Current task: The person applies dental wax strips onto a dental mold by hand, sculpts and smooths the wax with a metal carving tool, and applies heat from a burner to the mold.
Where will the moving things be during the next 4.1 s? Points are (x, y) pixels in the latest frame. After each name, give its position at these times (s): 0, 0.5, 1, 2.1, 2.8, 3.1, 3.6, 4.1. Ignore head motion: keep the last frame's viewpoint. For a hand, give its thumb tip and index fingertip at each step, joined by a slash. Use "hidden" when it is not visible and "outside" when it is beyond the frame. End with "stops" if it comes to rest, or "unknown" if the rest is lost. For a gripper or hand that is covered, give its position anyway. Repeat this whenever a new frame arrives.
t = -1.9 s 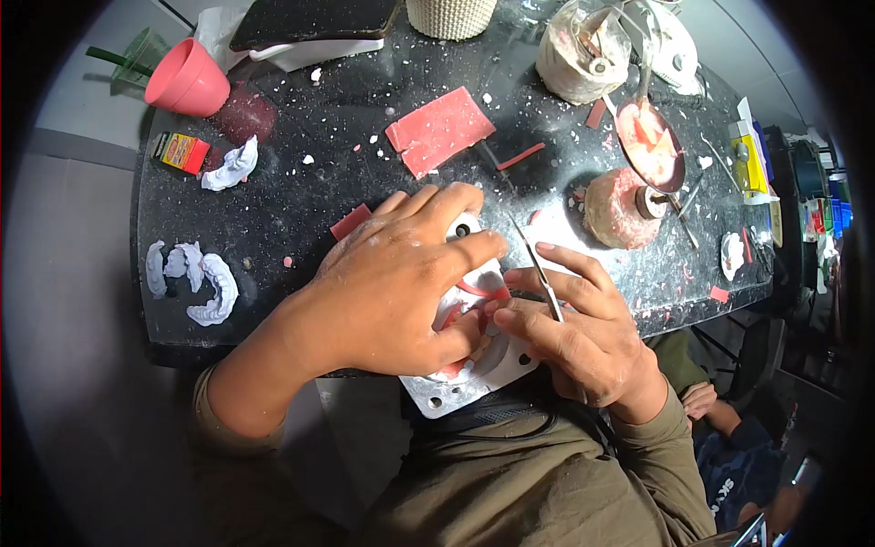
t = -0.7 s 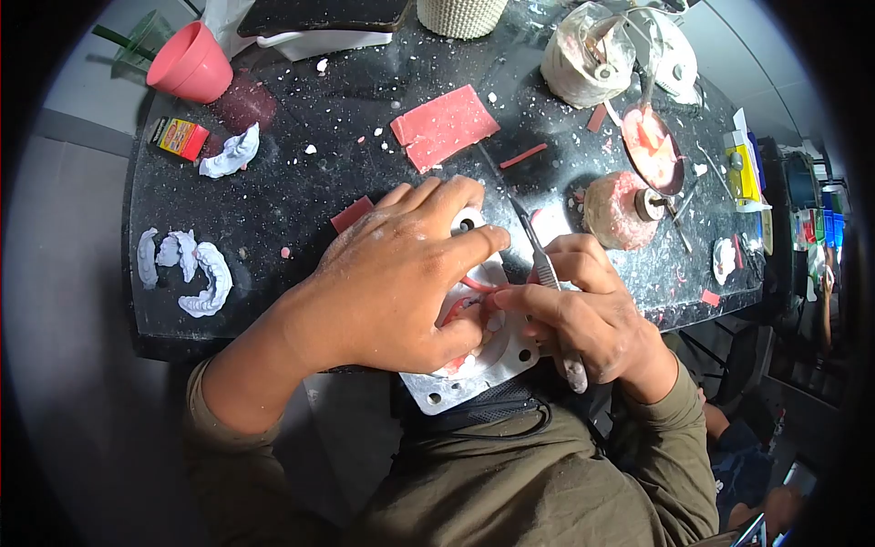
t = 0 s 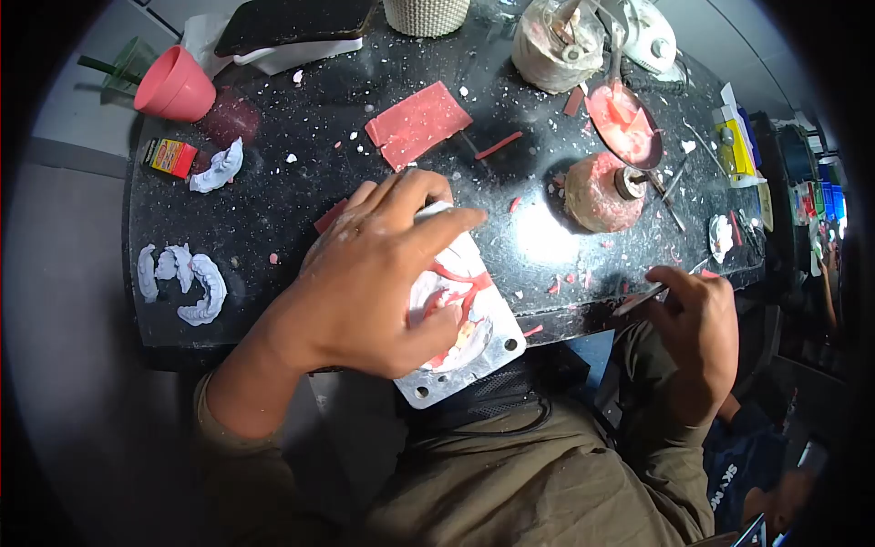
metal flask with dental mold: (447, 312) (446, 305) (433, 307) (425, 285) (435, 296) stops
flat-handled metal scalpel: (656, 290) (634, 253) stops
small red wax strip: (533, 331) (533, 331) (542, 298) hidden hidden hidden hidden (461, 287)
left hand: (433, 307)/(467, 213) (428, 306)/(446, 198) (425, 267)/(434, 226) (402, 326)/(428, 264) (448, 386)/(416, 286) (445, 375)/(416, 296) (445, 371)/(413, 306) (444, 373)/(418, 310)
right hand: (651, 305)/(655, 278) (588, 329)/(589, 301) (566, 307)/(569, 300) (505, 312)/(462, 271) (488, 308)/(465, 270) (483, 310)/(465, 272) (500, 315)/(467, 269) (501, 323)/(478, 273)

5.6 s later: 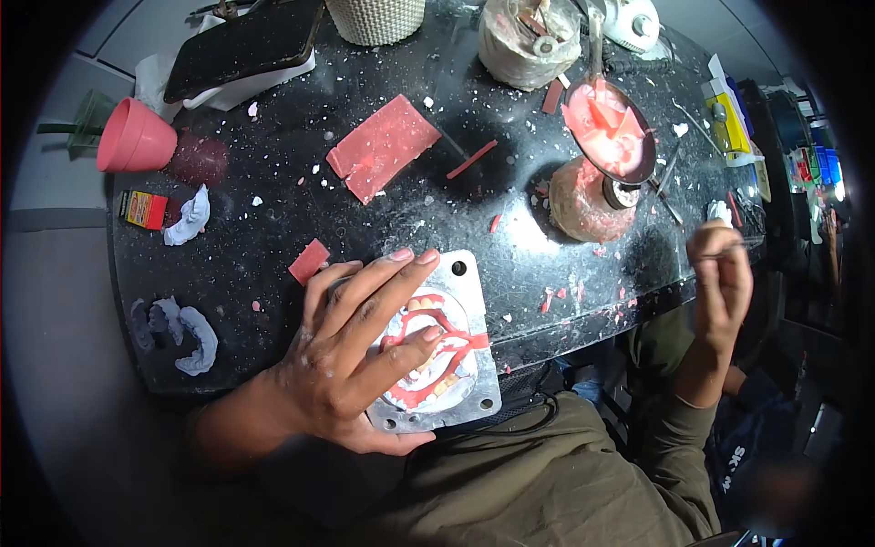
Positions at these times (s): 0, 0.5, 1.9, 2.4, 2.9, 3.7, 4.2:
flat-handled metal scalpel: (725, 252) (630, 338) (534, 398) (536, 399) (569, 396) (497, 390) (494, 388)
right hand: (704, 264)/(704, 252) (605, 360)/(604, 331) (485, 371)/(481, 352) (487, 364)/(481, 353) (508, 383)/(509, 347) (479, 377)/(462, 359) (484, 379)/(460, 358)

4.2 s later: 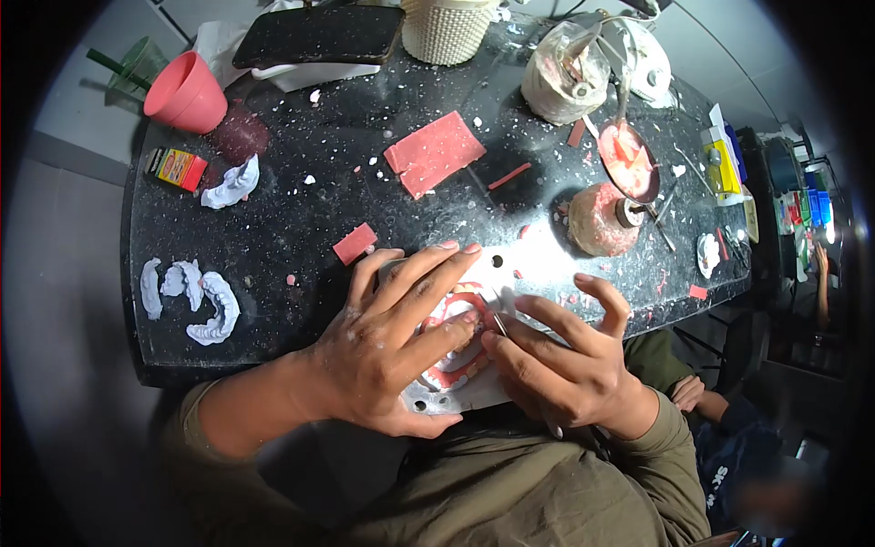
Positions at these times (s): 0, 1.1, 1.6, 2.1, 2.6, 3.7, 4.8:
flat-handled metal scalpel: (524, 366) (525, 362) (657, 377) (668, 372) (558, 349) (549, 319) (534, 353)
left hand: (452, 409)/(459, 327) (456, 408)/(460, 317) (455, 417)/(473, 304) (453, 414)/(473, 312) (458, 429)/(464, 312) (459, 417)/(455, 316) (459, 403)/(452, 326)
right hand: (511, 363)/(497, 337) (516, 358)/(500, 336) (612, 367)/(638, 352) (627, 352)/(653, 339) (521, 363)/(519, 318) (506, 347)/(498, 304) (514, 369)/(501, 330)

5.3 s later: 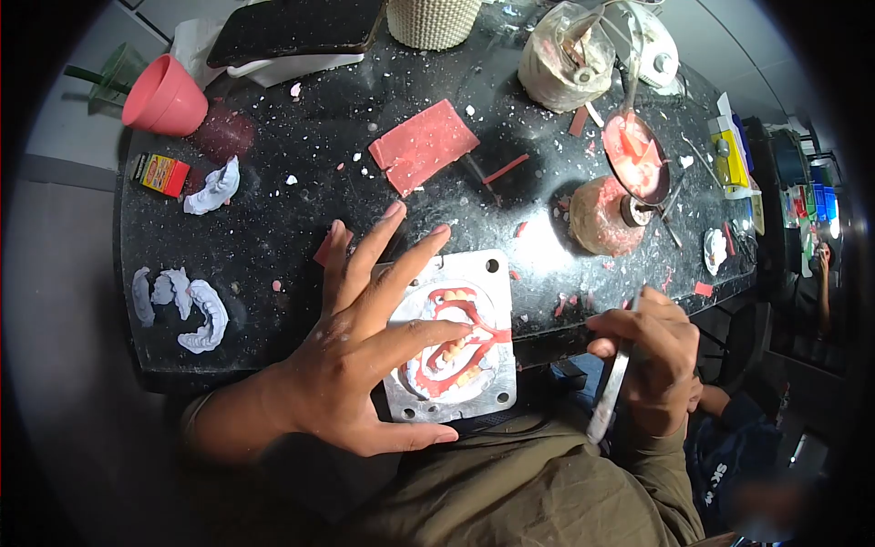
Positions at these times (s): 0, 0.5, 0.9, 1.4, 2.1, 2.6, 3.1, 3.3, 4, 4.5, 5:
metal flask with dental mold: (447, 338) (449, 337) (454, 348) (451, 346) (525, 403) (480, 282) (420, 182) (424, 172) (459, 204) (469, 197) (471, 230)
flat-handled metal scalpel: (618, 366) (645, 347) (642, 262) stops
long double-ended metal wax spatula: (674, 196) (674, 196) (674, 196) (674, 196) (674, 196) (674, 196) (674, 196) (665, 211) (734, 204) (741, 198) (727, 194)
left hand: (444, 425)/(452, 336) (434, 423)/(447, 329) (438, 411)/(438, 260) (347, 310)/(355, 278) (383, 435)/(470, 340) (317, 307)/(487, 183) (259, 137)/(432, 92) (274, 123)/(437, 91) (325, 128)/(479, 120) (368, 131)/(483, 118) (375, 143)/(494, 160)
right hand: (582, 344)/(599, 321) (631, 322)/(645, 314) (660, 287)/(670, 274) (501, 390)/(482, 409) (578, 469)/(556, 482) (680, 292)/(665, 299) (680, 197)/(676, 223) (677, 189)/(675, 215) (736, 189)/(728, 198) (743, 188)/(734, 188) (734, 189)/(726, 186)

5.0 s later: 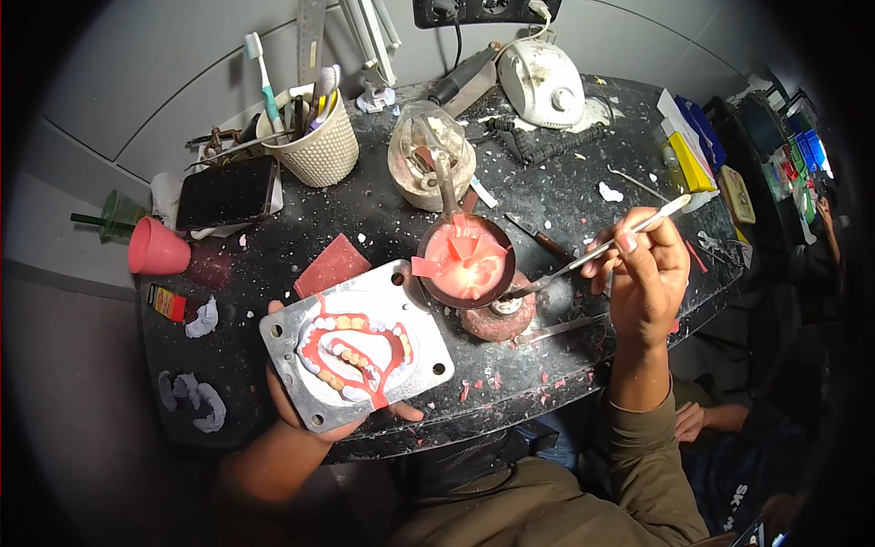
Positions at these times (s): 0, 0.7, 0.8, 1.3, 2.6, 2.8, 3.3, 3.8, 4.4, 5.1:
metal flask with dental mold: (355, 347) (352, 340) (351, 341) (353, 341) (364, 353) (365, 353) (364, 355) (364, 358) (366, 363) (367, 372)
long double-ended metal wax spatula: (596, 252) (597, 252) (596, 252) (593, 252) (597, 252) (598, 246) (584, 243) (583, 245) (606, 279) (468, 400)

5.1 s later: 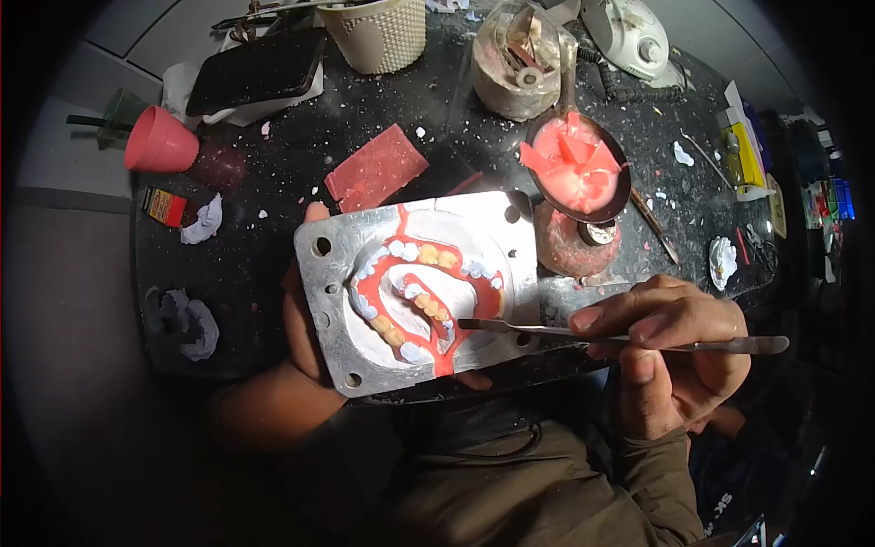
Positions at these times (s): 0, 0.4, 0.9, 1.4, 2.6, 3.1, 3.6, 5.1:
metal flask with dental mold: (418, 293) (416, 290) (416, 290) (416, 286) (399, 267) (285, 240) (317, 235) (383, 282)
long double-ended metal wax spatula: (622, 338) (617, 328) (614, 332) (613, 343) (717, 239) (717, 218) (708, 207) (718, 260)
left hand: (298, 203)/(461, 227) (306, 197)/(459, 220) (302, 197)/(461, 217) (303, 201)/(446, 211) (281, 200)/(425, 185) (180, 240)/(284, 153) (182, 291)/(322, 163) (387, 448)/(339, 198)
right hand: (623, 378)/(646, 334) (620, 368)/(644, 316) (620, 374)/(644, 324) (594, 392)/(633, 344) (747, 249)/(745, 228) (737, 228)/(742, 209) (732, 218)/(732, 198) (752, 266)/(752, 243)

